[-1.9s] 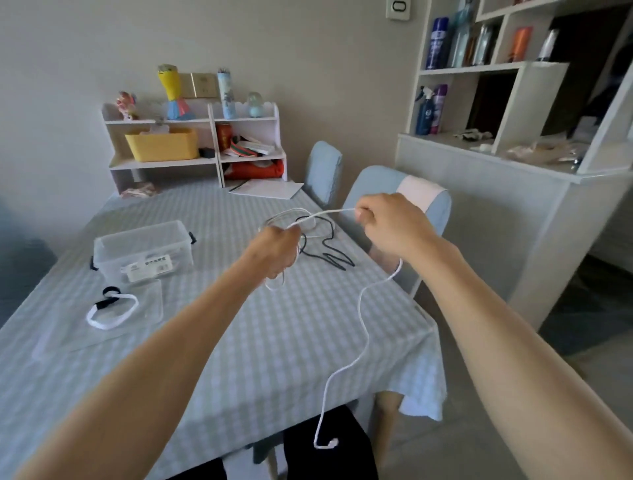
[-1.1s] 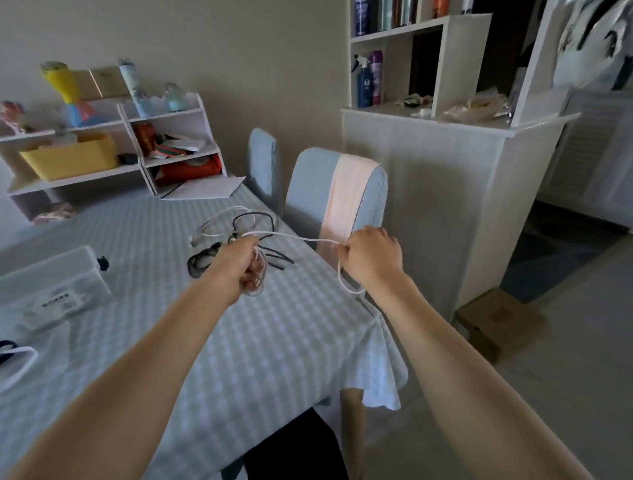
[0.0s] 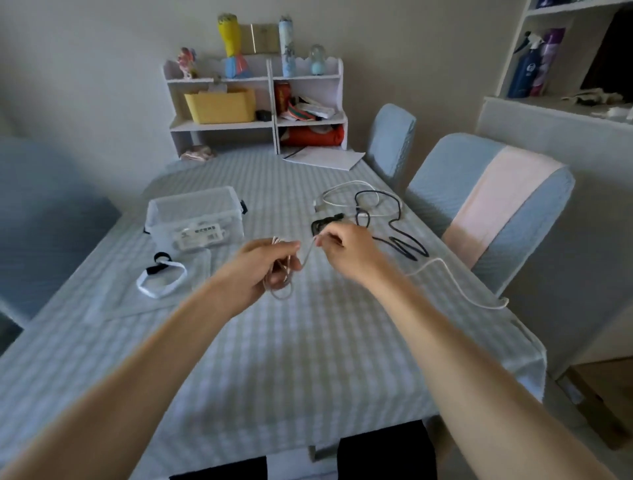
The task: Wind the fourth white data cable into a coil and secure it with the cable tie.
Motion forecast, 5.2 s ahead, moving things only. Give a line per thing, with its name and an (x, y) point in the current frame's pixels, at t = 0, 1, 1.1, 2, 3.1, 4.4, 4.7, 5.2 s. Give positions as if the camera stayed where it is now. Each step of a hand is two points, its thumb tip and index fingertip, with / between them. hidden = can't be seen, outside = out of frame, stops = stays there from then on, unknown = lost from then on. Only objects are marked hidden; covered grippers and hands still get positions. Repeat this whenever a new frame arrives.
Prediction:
white data cable: (287, 270) (235, 261) (235, 261) (245, 257) (220, 254) (226, 267) (225, 253) (222, 249)
left hand: (300, 246)/(298, 262) (236, 229)/(243, 243) (230, 229)/(237, 241) (235, 229)/(237, 247) (205, 231)/(232, 228) (225, 238)/(210, 255) (208, 226)/(203, 238) (202, 223)/(212, 229)
right hand: (322, 239)/(320, 245) (284, 223)/(293, 239) (292, 223)/(292, 238) (268, 237)/(275, 249) (242, 267)/(245, 280) (241, 268)/(229, 241) (252, 253)/(248, 259) (251, 266)/(248, 269)

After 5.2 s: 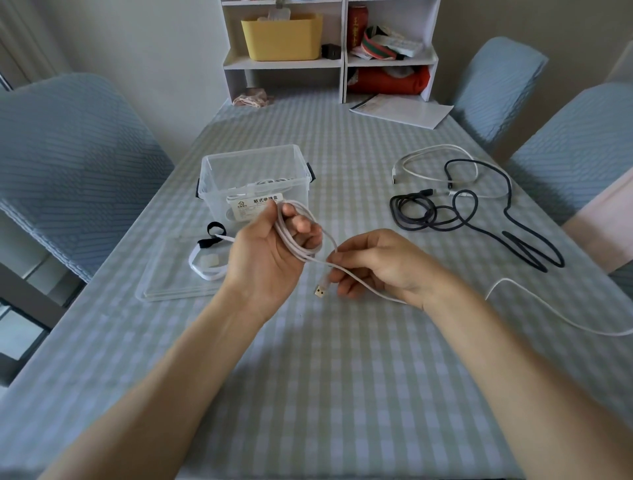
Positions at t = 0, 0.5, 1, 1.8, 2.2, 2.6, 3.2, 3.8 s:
white data cable: (300, 238) (304, 255) (331, 251) (317, 259) (327, 276) (344, 245) (356, 226) (343, 238)
left hand: (276, 200)/(291, 213) (292, 214)/(307, 231) (337, 232)/(338, 265) (312, 220)/(313, 242) (335, 235)/(329, 260) (333, 225)/(339, 237) (338, 219)/(339, 241) (328, 220)/(328, 241)
right hand: (332, 262)/(329, 266) (345, 283)/(343, 284) (387, 256)/(370, 250) (338, 263)/(338, 248) (335, 264)/(333, 265) (356, 249)/(352, 250) (363, 240)/(359, 240) (352, 233)/(352, 244)

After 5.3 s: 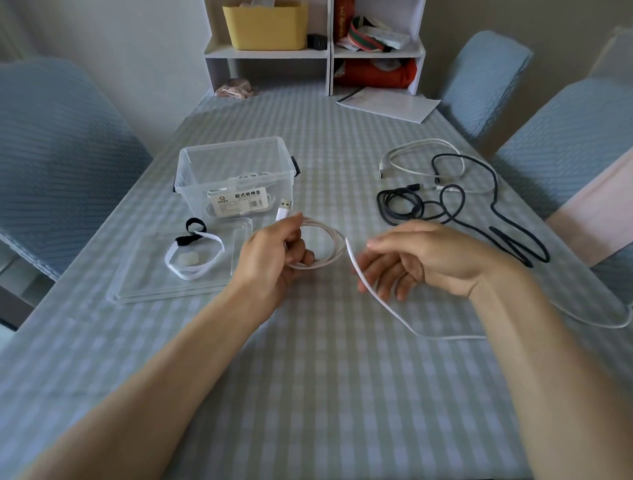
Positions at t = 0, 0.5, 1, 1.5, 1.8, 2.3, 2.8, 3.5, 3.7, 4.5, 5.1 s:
white data cable: (322, 244) (314, 240) (311, 239) (288, 226) (296, 237) (312, 236) (322, 260) (341, 250) (339, 247) (334, 259) (332, 266)
left hand: (302, 219)/(292, 235) (296, 213)/(294, 232) (317, 221)/(322, 238) (281, 216)/(277, 214) (289, 216)/(287, 220) (302, 223)/(300, 230) (315, 256)/(319, 250) (287, 213)/(297, 243) (262, 199)/(275, 225) (339, 238)/(336, 234) (309, 245)/(309, 239)
right hand: (361, 252)/(353, 272) (341, 251)/(336, 255) (317, 262)/(306, 256) (338, 273)/(333, 276) (322, 260)/(314, 263) (327, 226)/(339, 229) (329, 261)/(325, 258) (354, 235)/(355, 248) (352, 242)/(337, 246) (346, 245)/(346, 261) (345, 254)/(330, 263)

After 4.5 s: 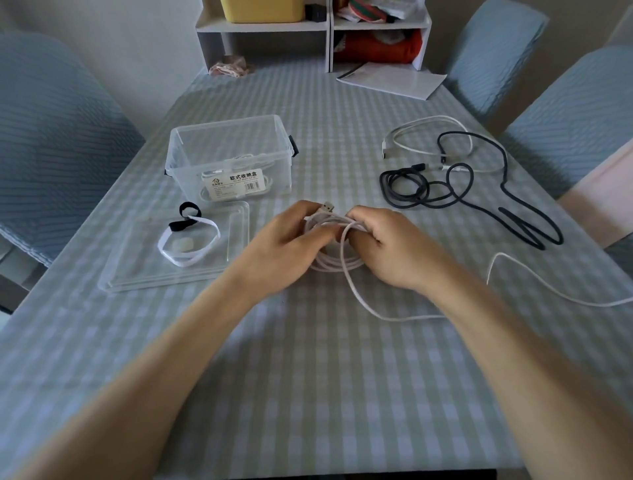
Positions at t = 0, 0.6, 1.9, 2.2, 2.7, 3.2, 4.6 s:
white data cable: (335, 243) (333, 251) (287, 204) (314, 226) (322, 244) (322, 246) (320, 255)
left hand: (341, 222)/(338, 217) (309, 229)/(308, 223) (256, 203)/(265, 204) (280, 221)/(285, 219) (289, 237)/(299, 238) (290, 236)/(296, 238) (291, 242)/(302, 226)
right hand: (348, 229)/(348, 245) (346, 239)/(331, 248) (339, 220)/(353, 262) (340, 209)/(340, 231) (337, 237)/(339, 255) (326, 233)/(329, 244) (340, 244)/(343, 255)

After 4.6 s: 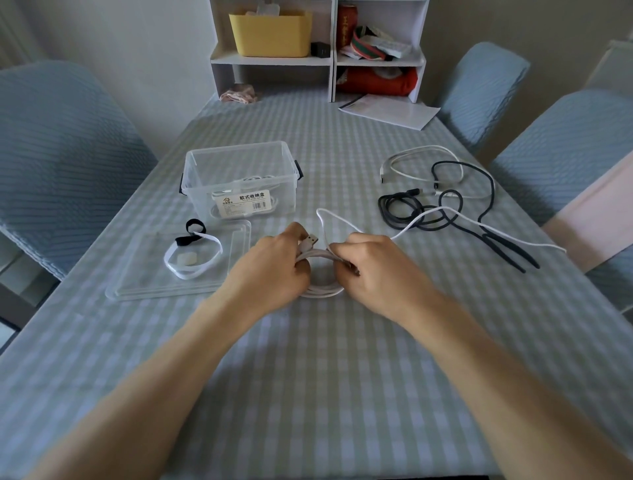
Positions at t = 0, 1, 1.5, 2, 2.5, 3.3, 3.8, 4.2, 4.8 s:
white data cable: (321, 270) (323, 259) (347, 246) (346, 237) (336, 212) hidden (404, 153) (384, 244) (389, 256)
left hand: (295, 257)/(306, 242) (316, 243)/(285, 221) (224, 164)/(204, 193) (263, 235)/(280, 236) (250, 273)/(281, 278) unknown
right hand: (341, 261)/(343, 270) (345, 246)/(340, 250) (380, 239)/(383, 259) (377, 236)/(372, 250) (387, 198)/(396, 225) (578, 10)/(563, 83) (470, 132)/(455, 135) (420, 237)/(414, 242) (425, 253)/(424, 246)

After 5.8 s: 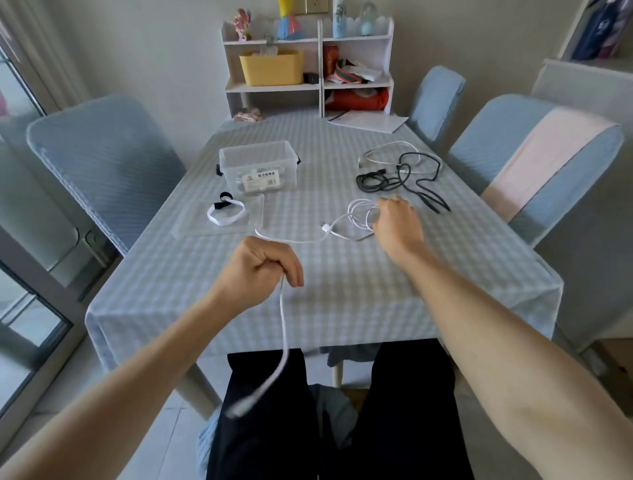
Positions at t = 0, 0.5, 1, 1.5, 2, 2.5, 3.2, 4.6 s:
white data cable: (354, 221) (350, 224) (326, 222) (316, 204) (318, 203) (319, 187) (320, 206) (283, 177)
left hand: (272, 274)/(302, 281) (315, 237)/(329, 239) (319, 214)/(318, 211) (304, 193)/(320, 196) (310, 195)/(282, 202) (315, 183)/(295, 208) (306, 196)/(313, 196) (265, 176)/(272, 174)
right hand: (377, 219)/(381, 207) (374, 224)/(376, 223) (340, 209)/(336, 219) (326, 203)/(331, 204) (330, 196)/(334, 210) (329, 192)/(327, 198) (327, 204)/(338, 216) (338, 184)/(346, 189)

